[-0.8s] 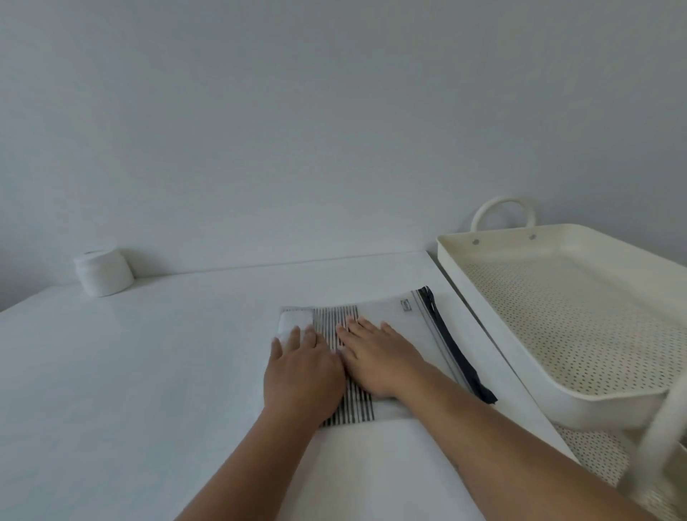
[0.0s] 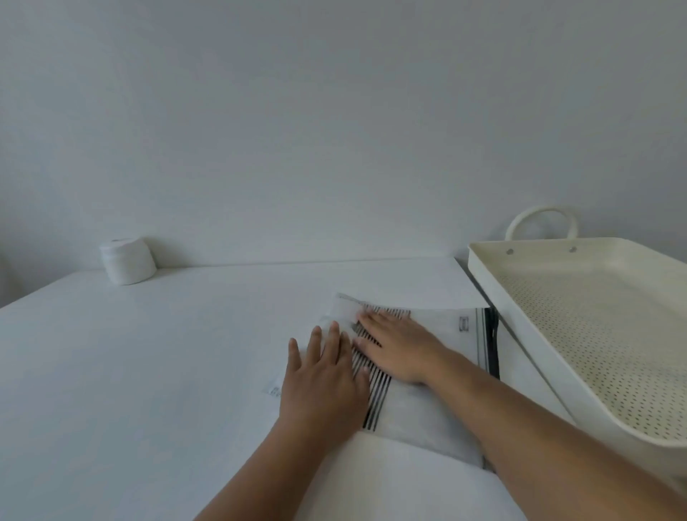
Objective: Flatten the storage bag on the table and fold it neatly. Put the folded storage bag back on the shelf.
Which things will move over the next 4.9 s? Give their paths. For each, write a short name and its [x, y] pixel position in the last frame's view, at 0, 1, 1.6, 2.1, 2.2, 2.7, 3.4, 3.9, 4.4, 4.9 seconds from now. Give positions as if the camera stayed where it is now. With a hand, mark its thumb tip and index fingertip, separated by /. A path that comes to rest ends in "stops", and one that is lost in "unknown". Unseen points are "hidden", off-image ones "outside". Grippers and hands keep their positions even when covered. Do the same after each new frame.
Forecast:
clear zip storage bag with black stripes: [399, 389] [371, 376] [377, 353] [378, 365] [380, 367] [389, 328] [550, 247] outside [654, 234] [621, 247]
left hand: [363, 363]/[343, 324] [368, 369]/[348, 336] [369, 364]/[362, 333] [390, 439]/[381, 410] [383, 438]/[372, 436] [361, 317]/[362, 323] [498, 91]/[489, 100] outside/[680, 81] [645, 140]/[638, 144] [604, 231]/[611, 234]
right hand: [355, 338]/[358, 310] [376, 362]/[372, 333] [390, 358]/[397, 349] [391, 408]/[404, 410] [388, 443]/[413, 429] [422, 307]/[413, 312] [587, 73]/[572, 68] outside outside [649, 226]/[638, 233]

